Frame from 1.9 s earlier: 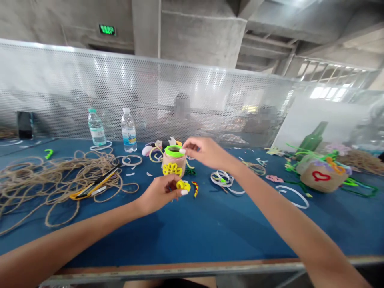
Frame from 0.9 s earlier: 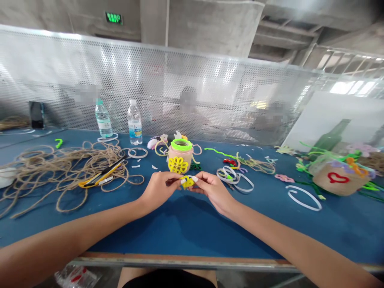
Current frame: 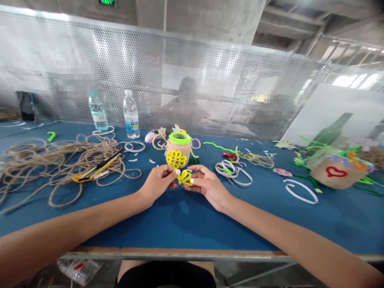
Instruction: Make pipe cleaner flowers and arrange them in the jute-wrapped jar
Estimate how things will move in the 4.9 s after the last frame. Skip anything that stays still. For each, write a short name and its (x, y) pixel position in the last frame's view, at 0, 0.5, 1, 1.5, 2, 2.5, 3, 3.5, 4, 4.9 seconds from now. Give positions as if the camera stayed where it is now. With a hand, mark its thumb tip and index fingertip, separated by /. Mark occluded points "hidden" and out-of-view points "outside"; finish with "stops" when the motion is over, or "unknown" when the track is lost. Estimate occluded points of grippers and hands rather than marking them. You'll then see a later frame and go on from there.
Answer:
yellow pipe cleaner flower: (185, 178) (186, 180) (186, 183) (190, 180) (188, 178) (186, 171) (182, 167) (183, 169) (188, 172) (189, 174)
left hand: (184, 171)/(177, 176) (181, 174)/(176, 179) (181, 178)/(182, 182) (186, 182)/(183, 177) (182, 179)/(185, 180) (187, 178)/(187, 179) (186, 173)/(182, 177) (187, 174)/(179, 179) (186, 179)/(182, 184) (196, 182)/(190, 182)
right hand: (189, 181)/(190, 170) (185, 184)/(184, 178) (184, 186)/(180, 174) (186, 180)/(186, 164) (187, 178)/(188, 161) (187, 176)/(187, 179) (186, 177)/(185, 183) (188, 174)/(187, 173) (191, 171)/(190, 174) (191, 169)/(197, 178)

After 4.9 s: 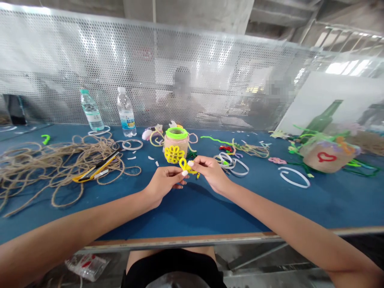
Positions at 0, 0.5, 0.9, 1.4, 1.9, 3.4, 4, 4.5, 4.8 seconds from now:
yellow pipe cleaner flower: (187, 166) (158, 138) (163, 138) (186, 164) (187, 176) (176, 163) stops
white pipe cleaner loop: (225, 161) (225, 161) (225, 161) (225, 161) (225, 161) (223, 157) (238, 146) (246, 154) (252, 159)
left hand: (194, 174)/(189, 175) (168, 149)/(161, 146) (166, 145)/(165, 148) (193, 174)/(186, 175) (201, 188)/(191, 185) (187, 171)/(184, 171) (188, 174)/(184, 172) stops
right hand: (189, 161)/(195, 170) (190, 157)/(185, 165) (193, 159)/(188, 164) (188, 168)/(185, 166) (186, 172)/(195, 177) (227, 165)/(223, 163) (234, 141)/(236, 143) unknown

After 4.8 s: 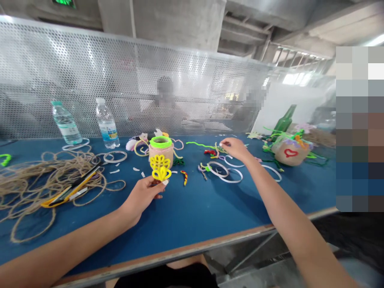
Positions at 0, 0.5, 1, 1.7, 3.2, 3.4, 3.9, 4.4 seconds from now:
yellow pipe cleaner flower: (161, 173) (162, 170) (159, 165) (159, 167) stops
pale pinkish-white pipe cleaner loop: (217, 169) (206, 163) (168, 176) (179, 180) hidden hidden (229, 157) (229, 157)
short purple pipe cleaner: hidden hidden hidden hidden (222, 156) (218, 150) (170, 172) (168, 178)
left hand: (172, 183)/(167, 182) (169, 186)/(167, 179) (162, 178)/(156, 166) (167, 185)/(160, 170) (167, 180)/(164, 179) (165, 180)/(163, 179) (167, 182)/(165, 177) (170, 180)/(167, 179)
right hand: (223, 146)/(220, 146) (206, 155)/(207, 156) (174, 189)/(181, 181) (181, 167)/(185, 171) (224, 155)/(222, 158) (220, 150)/(218, 151) (174, 176)/(174, 168) (171, 186)/(170, 175)

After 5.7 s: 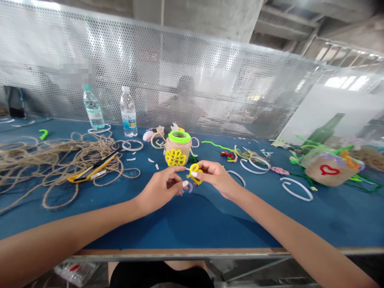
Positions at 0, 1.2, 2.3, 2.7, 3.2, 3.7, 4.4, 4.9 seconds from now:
yellow pipe cleaner flower: (195, 174) (192, 182) (195, 180) (193, 184) (193, 182) (196, 182) (193, 182) (195, 179)
short purple pipe cleaner: (190, 186) (185, 182) (188, 183) (186, 182) (185, 181) (187, 181) (186, 177) (188, 176)
left hand: (187, 182)/(186, 171) (184, 180)/(188, 184) (187, 193)/(191, 180) (183, 187)/(181, 183) (179, 184)/(183, 187) (181, 184)/(181, 192) (180, 180)/(181, 184) (181, 183)/(181, 186)
right hand: (190, 175)/(193, 174) (188, 182)/(187, 174) (191, 178)/(190, 168) (187, 179)/(187, 174) (192, 179)/(186, 178) (193, 180)/(189, 175) (188, 188)/(187, 174) (190, 182)/(189, 173)

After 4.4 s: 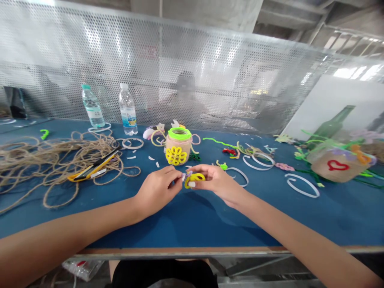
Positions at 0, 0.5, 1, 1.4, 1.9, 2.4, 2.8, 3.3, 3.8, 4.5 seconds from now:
yellow pipe cleaner flower: (194, 180) (195, 177) (196, 180) (198, 178) (197, 178) (197, 181) (197, 179) (193, 194) (192, 196) (192, 181)
short purple pipe cleaner: (187, 175) (188, 174) (189, 180) (190, 180) (189, 182) (189, 177) (190, 177) (188, 194) (186, 196) (186, 183)
left hand: (179, 178)/(181, 183) (181, 182)/(181, 184) (183, 184)/(180, 188) (186, 185)/(184, 191) (186, 185)/(193, 180) (183, 185)/(187, 183) (185, 185)/(188, 183) (184, 194)/(187, 192) (184, 190)/(186, 190) (180, 182)/(184, 181)
right hand: (188, 187)/(187, 172) (190, 181)/(189, 170) (188, 180)/(190, 176) (190, 174)/(189, 175) (189, 177)/(188, 165) (189, 179)/(188, 164) (190, 179)/(193, 166) (189, 197)/(187, 175) (187, 196)/(191, 177) (188, 190)/(190, 178)

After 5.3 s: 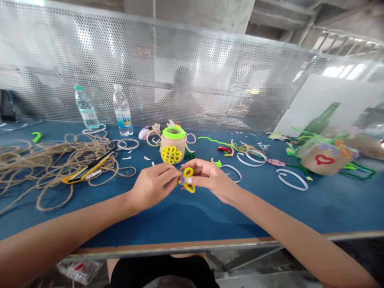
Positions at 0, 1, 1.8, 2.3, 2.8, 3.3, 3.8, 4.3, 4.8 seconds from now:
yellow pipe cleaner flower: (188, 179) (191, 173) (192, 172) (192, 174) (192, 177) (192, 178) (195, 179) (193, 179) (193, 174)
left hand: (177, 175)/(181, 176) (178, 174)/(182, 174) (183, 179)/(185, 178) (174, 178)/(181, 177) (179, 186)/(183, 184) (176, 172)/(178, 177) (179, 175)/(180, 171) (180, 179)/(185, 175) (179, 177)/(183, 171)
right hand: (184, 180)/(184, 170) (184, 181)/(186, 169) (186, 177)/(184, 172) (185, 172)/(185, 170) (183, 175)/(184, 175) (182, 177)/(185, 175) (188, 179)/(184, 162) (186, 179)/(186, 163) (185, 178)/(186, 177)

